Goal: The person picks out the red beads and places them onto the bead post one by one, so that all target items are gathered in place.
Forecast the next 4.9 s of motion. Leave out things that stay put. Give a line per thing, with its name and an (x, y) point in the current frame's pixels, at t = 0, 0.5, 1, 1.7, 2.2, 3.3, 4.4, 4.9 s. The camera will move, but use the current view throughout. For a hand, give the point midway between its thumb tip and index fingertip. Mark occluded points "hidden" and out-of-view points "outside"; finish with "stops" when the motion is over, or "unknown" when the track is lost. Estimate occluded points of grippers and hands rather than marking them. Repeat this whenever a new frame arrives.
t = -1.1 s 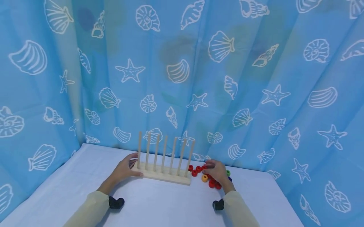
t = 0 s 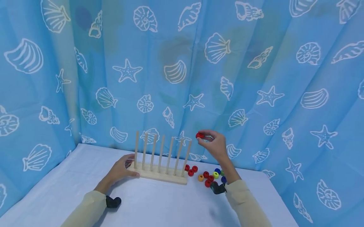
red wooden bead: (200, 136) (192, 138) (191, 142) (184, 164) (182, 173) stops
red wooden bead: (195, 169) (195, 169) (195, 169) hidden hidden (195, 168) (199, 151) (197, 135)
right hand: (200, 135) (193, 137) (192, 140) (187, 161) (185, 169) (197, 163) (200, 149) (198, 135)

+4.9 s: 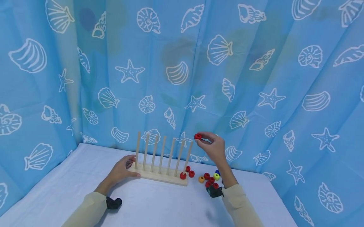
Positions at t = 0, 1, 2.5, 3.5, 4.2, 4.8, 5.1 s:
red wooden bead: (198, 136) (192, 141) (184, 171) stops
red wooden bead: (192, 174) (192, 174) hidden hidden (191, 173) (193, 168) (195, 159)
right hand: (199, 136) (194, 140) (186, 168) (191, 165) (192, 170) (193, 166) (195, 156)

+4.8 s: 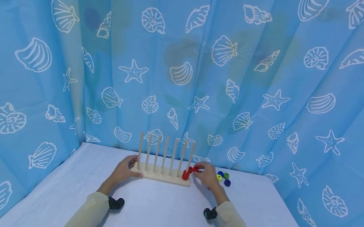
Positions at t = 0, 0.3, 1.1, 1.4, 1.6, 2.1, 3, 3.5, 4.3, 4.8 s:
red wooden bead: (196, 169) (198, 160) (199, 139) (196, 140) (196, 140) (193, 150) (188, 167) (187, 170) stops
right hand: (196, 167) (198, 157) (200, 139) (198, 139) (197, 139) (194, 147) (190, 164) (190, 166) (200, 164) (211, 168)

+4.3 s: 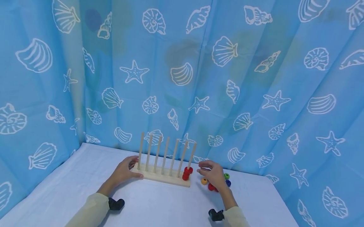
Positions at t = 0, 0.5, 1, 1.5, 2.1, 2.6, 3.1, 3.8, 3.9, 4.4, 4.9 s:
red wooden bead: (210, 178) (210, 178) (210, 178) (210, 175) (212, 164) (210, 150) (204, 143) (196, 141) (195, 142) (193, 150) (190, 160)
right hand: (200, 164) (211, 169) (210, 174) (210, 171) (212, 161) (210, 149) (205, 142) (197, 140) (197, 141) (195, 148) (192, 157)

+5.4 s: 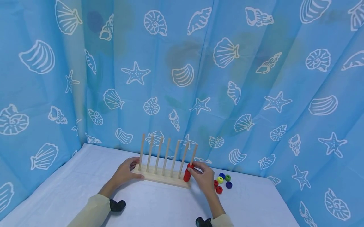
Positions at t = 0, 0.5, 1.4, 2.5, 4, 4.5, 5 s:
red wooden bead: (190, 166) (189, 168) (188, 169) (179, 166) stops
red wooden bead: hidden hidden hidden (193, 171) (198, 159) (202, 152) (203, 144)
right hand: (192, 163) (192, 165) (192, 165) (194, 165) (199, 156) (203, 149) (203, 142)

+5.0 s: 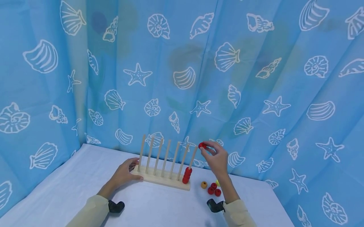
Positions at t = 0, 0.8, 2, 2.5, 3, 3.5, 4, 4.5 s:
red wooden bead: (202, 146) (197, 143) (169, 159) stops
left hand: (146, 165) (146, 165) (146, 165) (145, 164) (136, 164) stops
right hand: (203, 144) (199, 142) (197, 145) (192, 147) (183, 148) (184, 149) (179, 155) (178, 158)

